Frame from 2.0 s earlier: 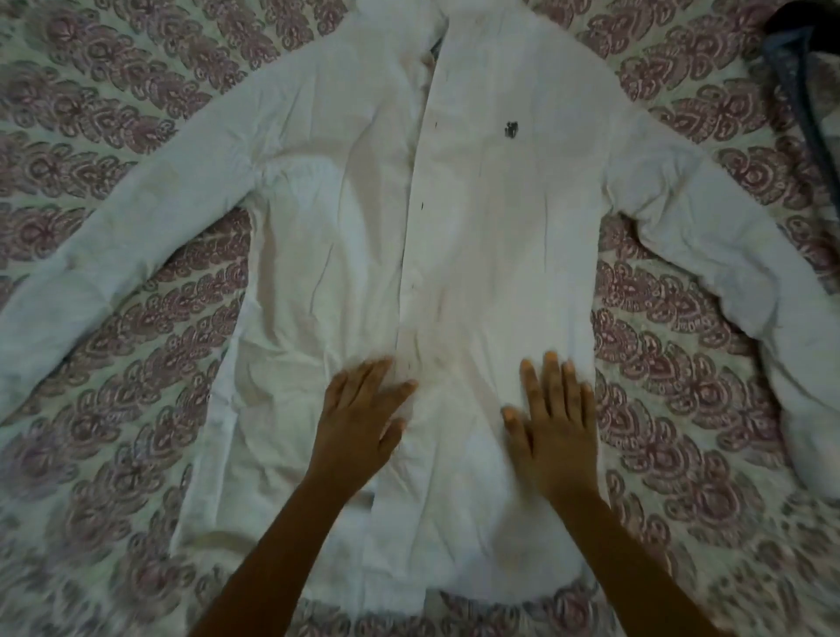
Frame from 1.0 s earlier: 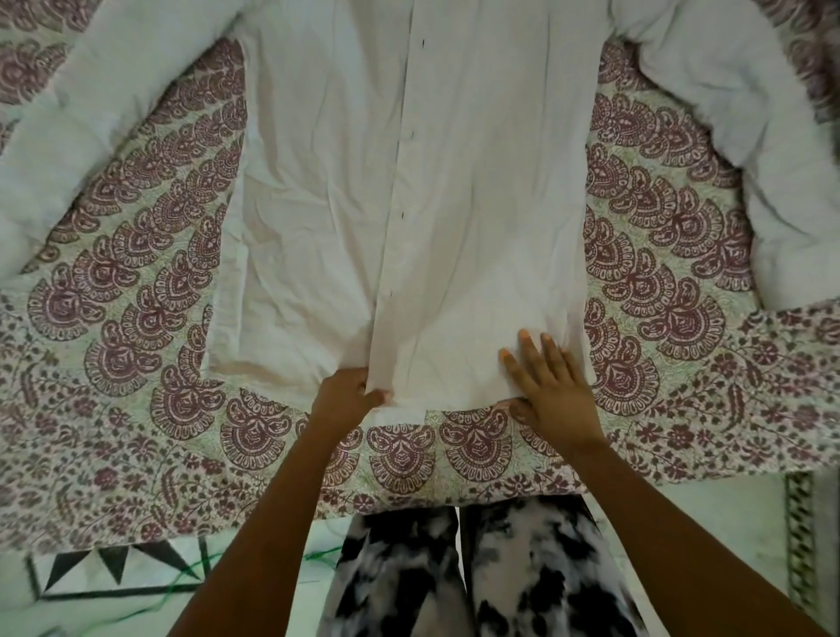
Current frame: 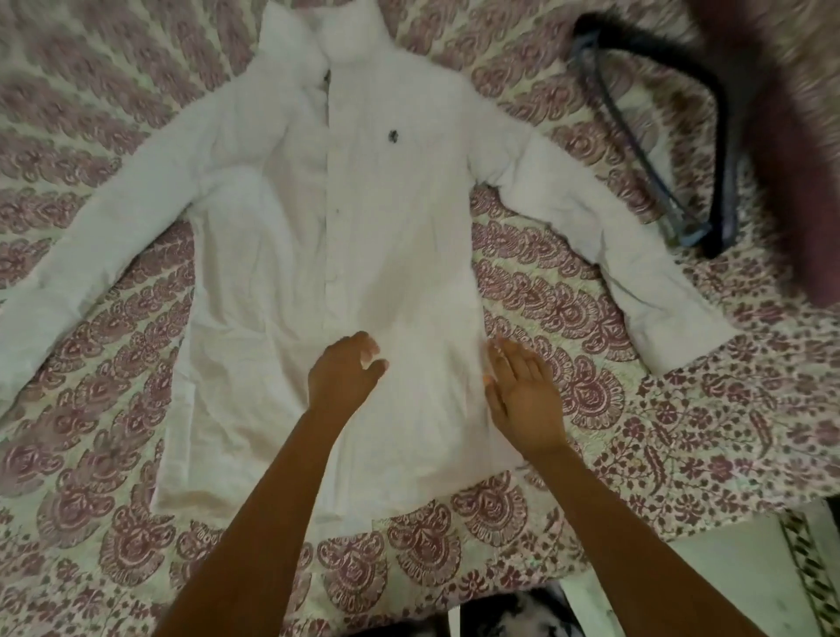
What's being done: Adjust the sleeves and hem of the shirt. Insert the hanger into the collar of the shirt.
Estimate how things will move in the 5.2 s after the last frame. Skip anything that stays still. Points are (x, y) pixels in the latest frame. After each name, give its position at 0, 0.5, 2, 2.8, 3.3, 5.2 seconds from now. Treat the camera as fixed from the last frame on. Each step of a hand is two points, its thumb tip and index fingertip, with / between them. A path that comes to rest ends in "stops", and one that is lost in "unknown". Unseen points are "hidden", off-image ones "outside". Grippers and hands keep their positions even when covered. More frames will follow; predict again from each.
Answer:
white long-sleeved shirt: (335, 276) (335, 276) (335, 276) (348, 288) (358, 272) (361, 272)
black clothes hanger: (682, 118) (731, 88) (266, 190) (198, 132) (187, 134) (359, 49)
left hand: (385, 355)/(375, 352) (572, 200)/(568, 194) (216, 167)/(198, 150) (125, 139)/(113, 132) (129, 122)/(111, 116) unknown
right hand: (490, 374)/(492, 348) (695, 215)/(715, 196) (385, 199)/(384, 182) (317, 132)/(323, 99) (353, 62)/(378, 41) (403, 23)/(405, 27)

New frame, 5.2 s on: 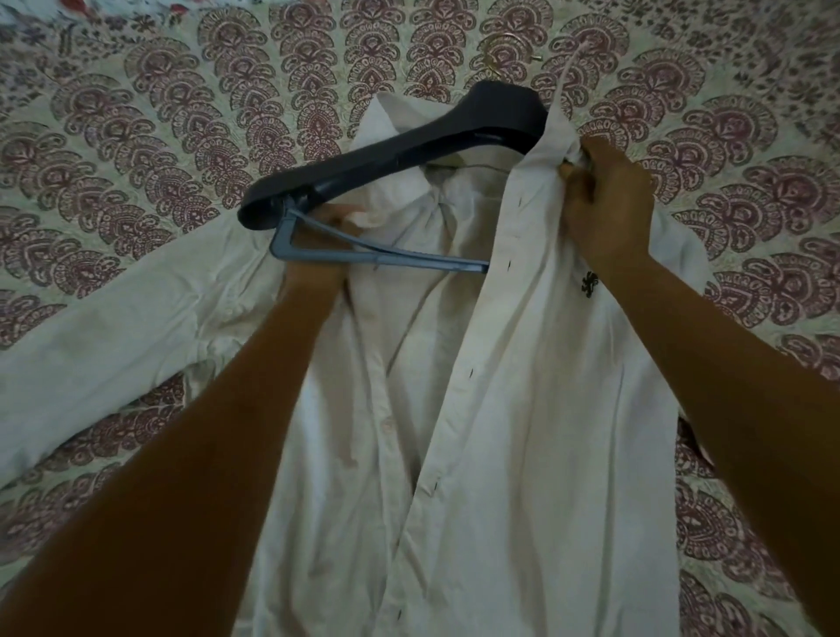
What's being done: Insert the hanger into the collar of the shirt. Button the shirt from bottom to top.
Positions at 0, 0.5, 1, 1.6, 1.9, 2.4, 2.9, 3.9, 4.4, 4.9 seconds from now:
white long-sleeved shirt: (427, 489) (384, 502) (380, 499) (421, 481) (412, 505) (420, 473) (414, 482) (400, 581) (392, 586) (401, 558)
black clothes hanger: (479, 164) (485, 167) (467, 173) (455, 212) (455, 212) (455, 212) hidden hidden hidden hidden
right hand: (582, 158)/(578, 161) (580, 160)/(580, 161) (559, 164)/(560, 155) (461, 262)/(483, 211) (443, 470)/(454, 415) outside outside outside outside outside

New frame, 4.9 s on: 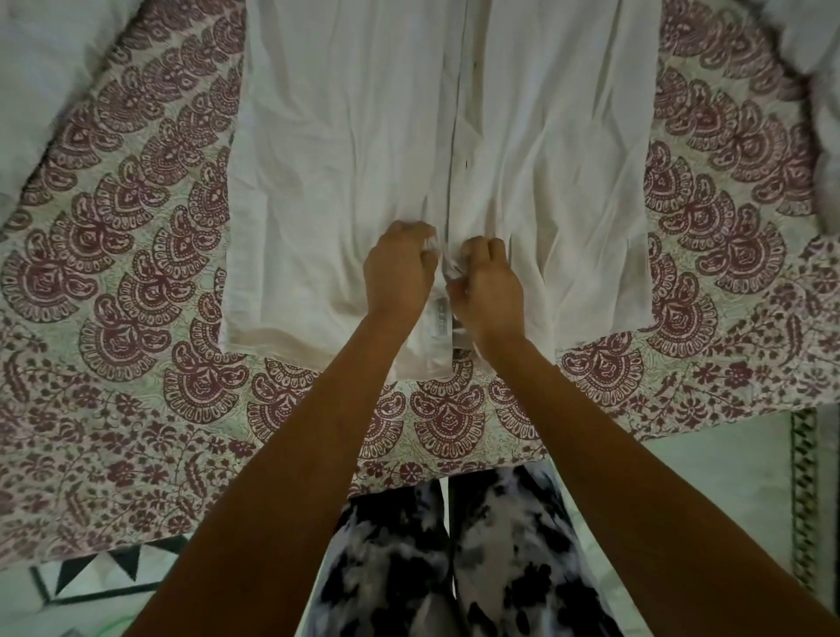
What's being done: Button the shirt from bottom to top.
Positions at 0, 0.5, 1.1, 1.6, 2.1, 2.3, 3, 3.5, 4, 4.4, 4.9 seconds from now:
white long-sleeved shirt: (459, 66) (475, 58) (479, 68) (480, 67) (479, 72) (478, 73) (476, 83) (474, 79) (468, 67) (475, 64) (476, 62)
left hand: (426, 248)/(431, 232) (444, 257)/(447, 257) (456, 257)/(463, 256) (457, 257)/(465, 255) (448, 260)/(456, 256) (462, 246)/(465, 253) (448, 254)/(458, 258) (450, 258)/(441, 257) (408, 183)/(435, 169) (442, 174)/(460, 158) (442, 160)/(457, 164)
right hand: (457, 276)/(469, 255) (491, 268)/(485, 261) (479, 259)/(474, 262) (480, 267)/(470, 258) (470, 265)/(464, 256) (468, 260)/(466, 253) (466, 260)/(460, 255) (462, 260)/(460, 262) (445, 198)/(466, 158) (496, 171)/(493, 164) (485, 175)/(474, 172)

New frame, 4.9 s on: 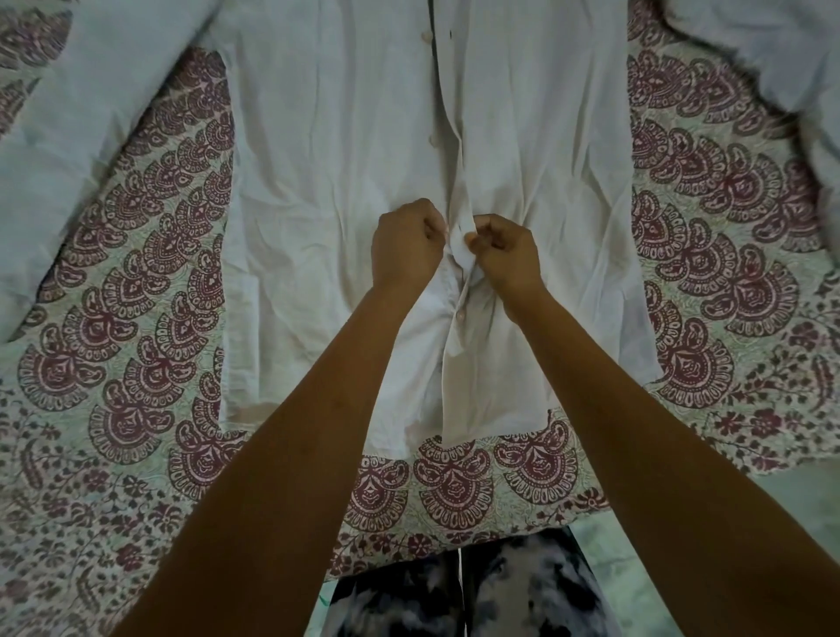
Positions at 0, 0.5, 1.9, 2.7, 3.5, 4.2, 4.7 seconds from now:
left hand: (425, 229)/(440, 231) (434, 229)/(440, 226) (442, 227)/(438, 234) (434, 232)/(432, 235) (405, 208)/(415, 194) (411, 152)/(422, 142) (431, 139)/(444, 135)
right hand: (470, 239)/(458, 237) (457, 242)/(448, 233) (438, 237)/(446, 240) (449, 235)/(447, 240) (461, 193)/(452, 188) (460, 144)/(456, 143) (454, 153)/(455, 150)

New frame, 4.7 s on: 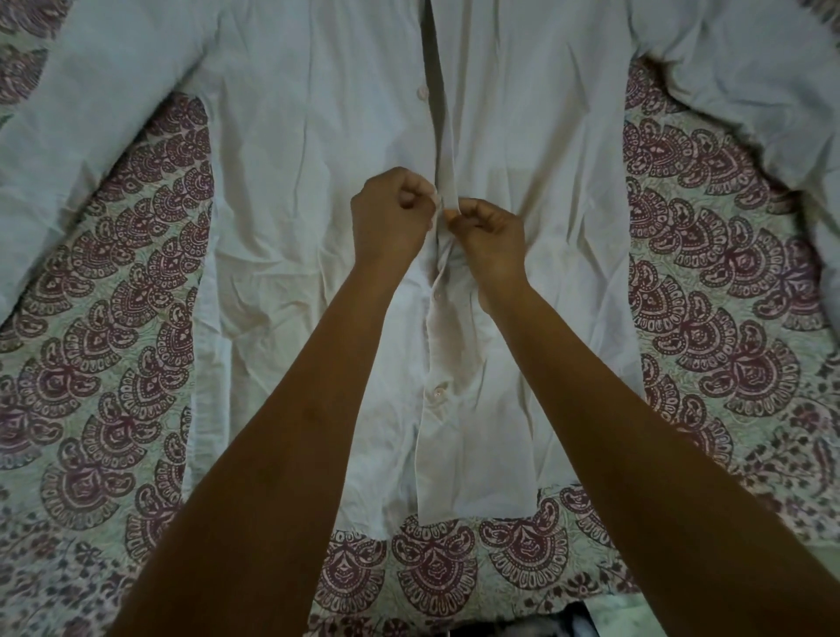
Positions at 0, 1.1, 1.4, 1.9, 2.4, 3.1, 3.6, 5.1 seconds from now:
white long-sleeved shirt: (444, 205) (434, 206) (433, 203) (428, 202) (424, 198) (435, 194) (439, 198) (442, 198)
left hand: (422, 202)/(435, 200) (421, 221)/(440, 199) (440, 195)/(437, 194) (429, 196)/(426, 192) (416, 195)/(416, 183) (400, 101)/(414, 77) (407, 102)/(416, 94) (430, 107)/(437, 103)
right hand: (446, 215)/(447, 210) (444, 210)/(437, 207) (441, 204)/(436, 204) (437, 201)/(427, 206) (431, 202)/(429, 204) (406, 141)/(439, 105) (441, 108)/(438, 113) (441, 113)/(443, 106)

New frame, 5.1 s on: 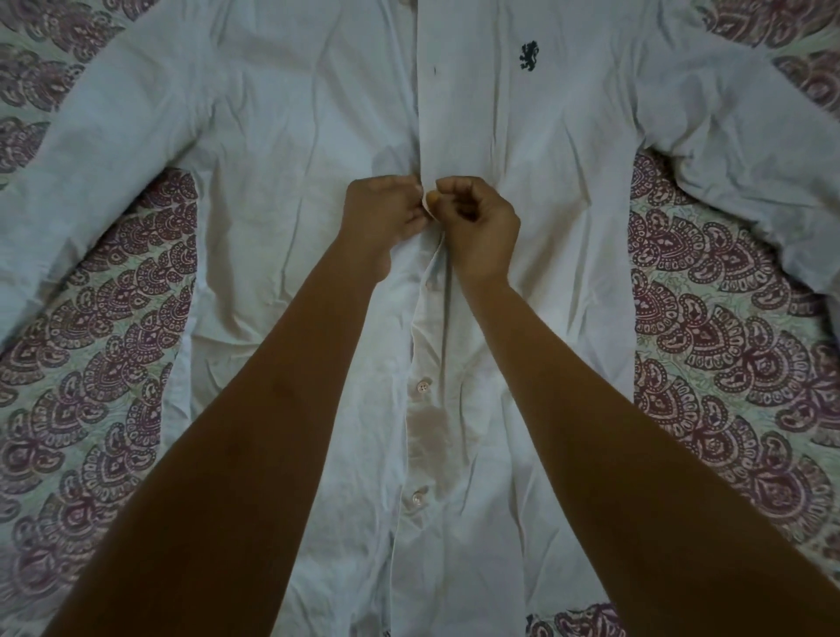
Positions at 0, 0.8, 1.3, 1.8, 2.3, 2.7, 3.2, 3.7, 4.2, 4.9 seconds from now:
left hand: (423, 193)/(430, 192) (409, 182)/(416, 186) (391, 163)/(401, 146) (389, 96)/(411, 77) (411, 77)/(424, 72) (427, 82)/(431, 81) (421, 91)/(431, 73) (423, 94)/(430, 77) (426, 73)/(432, 83) (426, 72)/(425, 74)
right hand: (434, 199)/(437, 192) (429, 188)/(430, 193) (445, 155)/(440, 152) (419, 109)/(442, 83) (451, 83)/(443, 78) (451, 82)/(438, 72) (439, 84)/(439, 66) (440, 93)/(439, 75) (433, 75)/(434, 78) (435, 98)/(434, 91)

